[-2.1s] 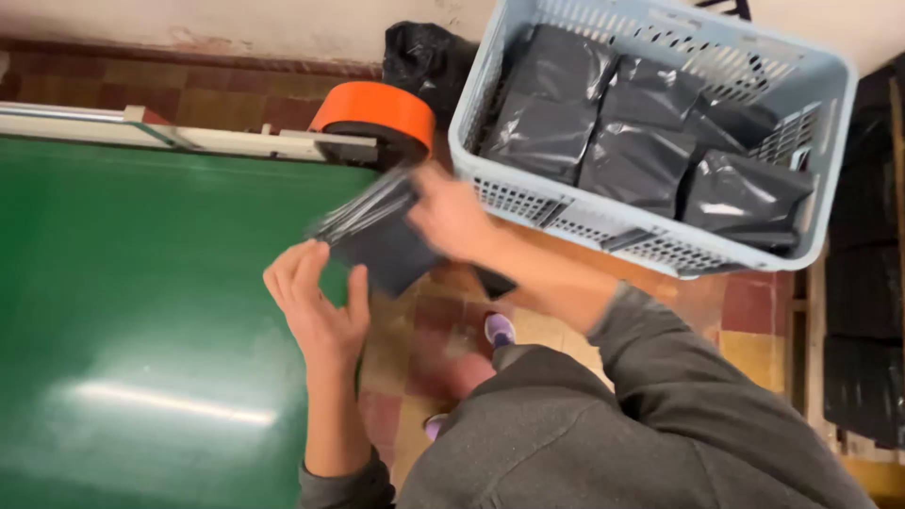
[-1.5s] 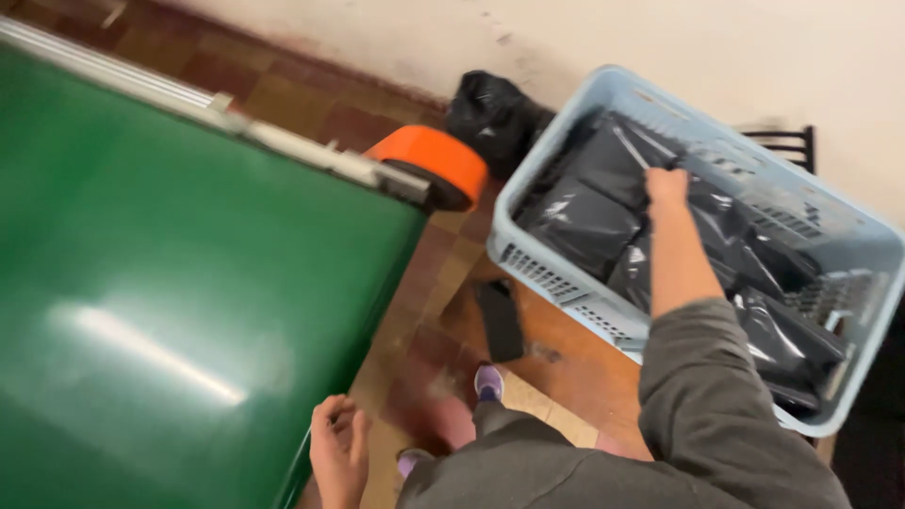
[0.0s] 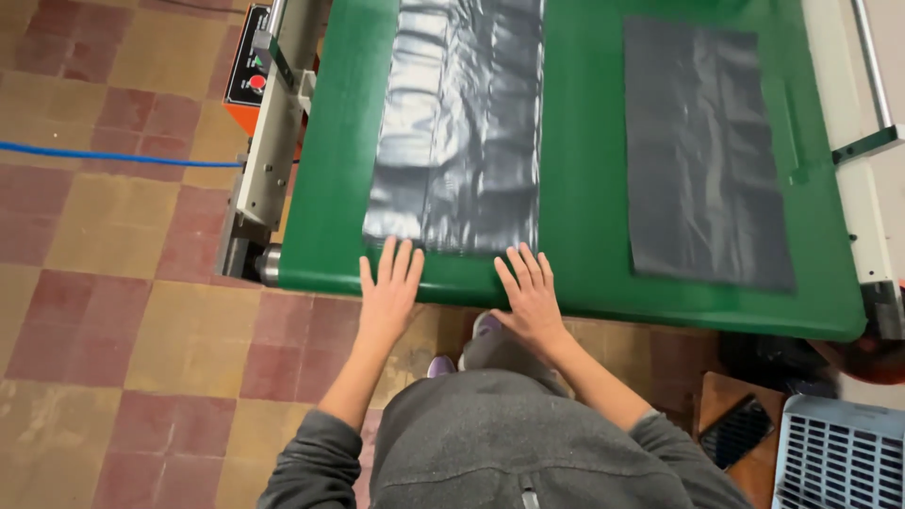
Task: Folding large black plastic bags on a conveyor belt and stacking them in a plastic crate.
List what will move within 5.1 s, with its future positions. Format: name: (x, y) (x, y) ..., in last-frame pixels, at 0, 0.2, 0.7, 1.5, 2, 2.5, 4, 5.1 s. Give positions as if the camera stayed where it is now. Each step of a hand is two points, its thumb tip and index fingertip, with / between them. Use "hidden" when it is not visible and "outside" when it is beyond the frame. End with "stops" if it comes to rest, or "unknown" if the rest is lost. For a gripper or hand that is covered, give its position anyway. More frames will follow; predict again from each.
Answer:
black plastic bag: (460, 113) (449, 175) (391, 239) (398, 236) (402, 235) (429, 243) (402, 279) (402, 279)
black plastic bag: (704, 153) (704, 153) (704, 153) (704, 153) (704, 153) (704, 153) (661, 242) (626, 172)
left hand: (420, 305)/(418, 253) (369, 310)/(371, 281) (309, 200)/(307, 193) (332, 162)/(312, 145) (293, 179)/(353, 195) (365, 278)/(367, 270) (590, 379)/(629, 352) (564, 118)/(551, 120)
right hand: (493, 313)/(498, 260) (491, 325)/(486, 297) (461, 210)/(464, 200) (428, 182)/(437, 159) (448, 235)/(442, 225) (456, 279)/(444, 255) (626, 383)/(624, 365) (696, 114)/(719, 88)

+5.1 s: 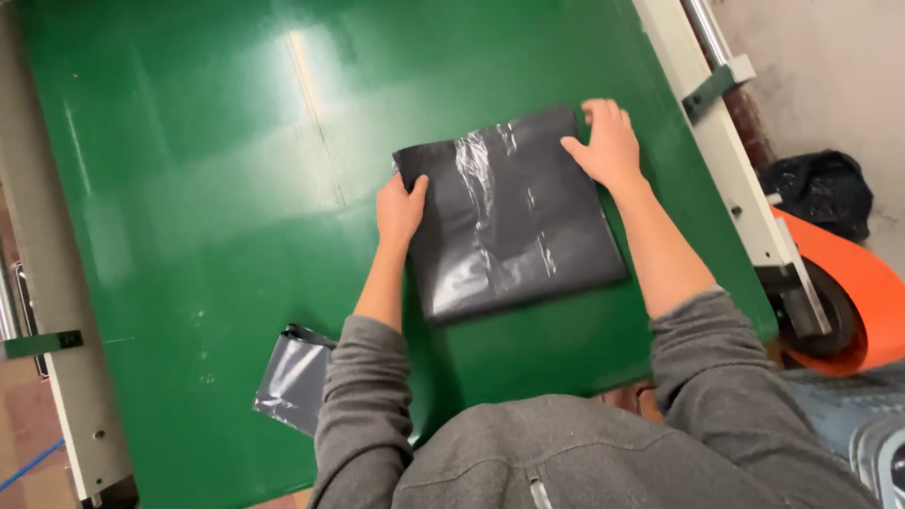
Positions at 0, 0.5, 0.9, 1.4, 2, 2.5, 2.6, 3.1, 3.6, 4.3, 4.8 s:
black plastic bag: (297, 379) (297, 379) (297, 379) (297, 379) (297, 379) (297, 379) (297, 379) (309, 310) (278, 364) (809, 501) (738, 429)
black plastic bag: (509, 215) (505, 202) (521, 232) (544, 253) (551, 273) (438, 316) (325, 328) (230, 340) (229, 430) outside outside
left hand: (424, 175)/(413, 176) (472, 206)/(470, 195) (382, 201)/(445, 202) (480, 301)/(476, 297) (521, 245)/(499, 244) (389, 329)/(383, 312) (274, 326)/(266, 319) (243, 306)/(218, 294) (240, 387)/(239, 367) outside (763, 478)/(828, 502)
right hand: (565, 143)/(582, 110) (535, 128)/(536, 108) (595, 239)/(587, 231) (531, 309)/(520, 275) (574, 288)/(567, 285) (475, 313)/(485, 278) (389, 320)/(396, 296) (274, 349)/(287, 321) (256, 398)/(272, 339) outside outside

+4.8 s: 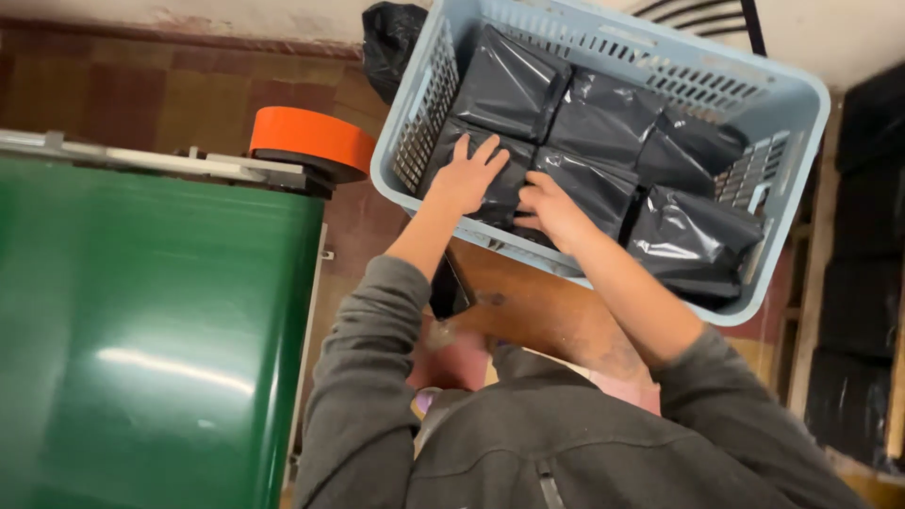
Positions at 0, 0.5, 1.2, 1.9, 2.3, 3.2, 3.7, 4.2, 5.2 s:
black plastic bag: (481, 173) (436, 254) hidden hidden hidden hidden hidden hidden hidden
left hand: (470, 192)/(505, 154) (381, 328)/(362, 301) outside outside outside outside outside outside outside
right hand: (523, 191)/(522, 174) (415, 328)/(405, 308) outside outside outside outside outside outside outside

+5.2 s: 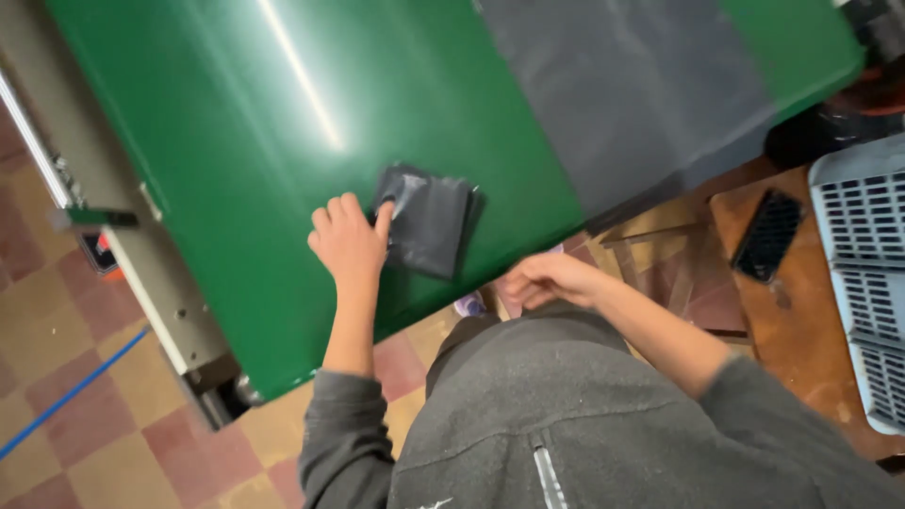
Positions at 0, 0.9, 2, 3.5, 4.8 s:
black plastic bag: (427, 222) (430, 160) (430, 160) (430, 160) (423, 188)
black plastic bag: (629, 85) (589, 5) outside outside (436, 179)
left hand: (393, 204)/(358, 211) (545, 65)/(549, 76) (421, 34)/(477, 13) outside (416, 174)/(405, 153)
right hand: (525, 265)/(510, 278) outside outside (658, 14)/(659, 13) (435, 180)/(434, 111)

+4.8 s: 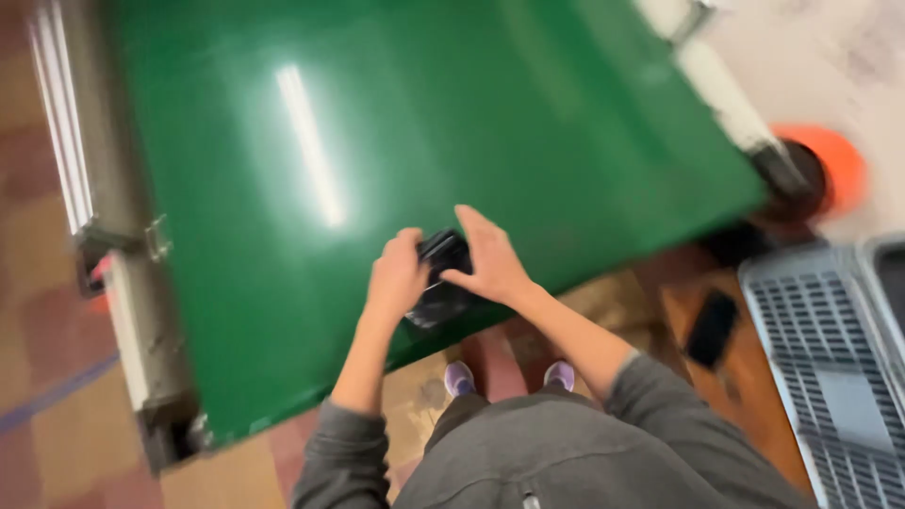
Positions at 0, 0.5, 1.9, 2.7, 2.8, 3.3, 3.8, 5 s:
black plastic bag: (437, 286) (863, 390) hidden hidden hidden hidden hidden hidden
black plastic bag: (444, 271) (811, 373) outside hidden hidden hidden hidden hidden
black plastic bag: hidden hidden hidden (613, 201) (613, 201) (585, 314) (525, 371) (485, 329)
left hand: (422, 259)/(416, 236) (822, 351)/(877, 330) outside (578, 475)/(578, 446) (561, 467)/(562, 434) (564, 415)/(566, 404) (476, 425)/(478, 408) (355, 328)/(403, 296)
right hand: (443, 274)/(462, 208) (759, 346)/(782, 332) outside (643, 387)/(637, 368) (631, 380)/(625, 369) (618, 393)/(614, 369) (665, 357)/(671, 318) (561, 286)/(553, 283)

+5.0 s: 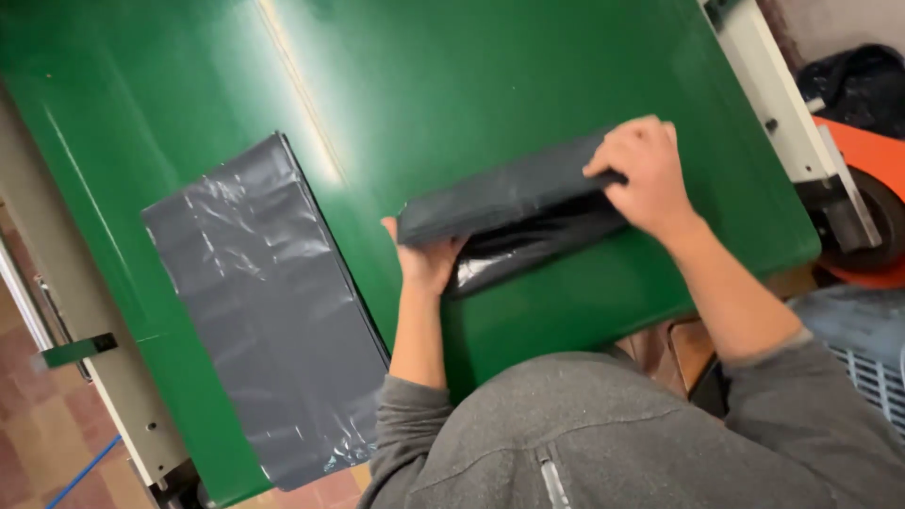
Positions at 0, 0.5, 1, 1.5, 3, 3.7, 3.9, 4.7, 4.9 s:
black plastic bag: (516, 212) (565, 227) (591, 239) (601, 223) (141, 353) stops
black plastic bag: (266, 311) (266, 311) (266, 311) (266, 311) (208, 448) (64, 326) (26, 304) (44, 292) (19, 328)
left hand: (383, 220)/(433, 195) (493, 290)/(478, 262) (545, 203)/(539, 236) (553, 170)/(522, 170) (249, 466)/(243, 473) (80, 258)/(64, 246) (62, 250)/(39, 237) (42, 228)/(127, 226) (3, 238)/(110, 232)
right hand: (603, 181)/(595, 174) (617, 224)/(607, 216) (561, 279)/(556, 272) (607, 244)/(595, 224) (445, 395)/(418, 379) (223, 223)/(226, 207) (217, 220)/(209, 183) (195, 216)/(193, 209) (211, 303)/(201, 300)

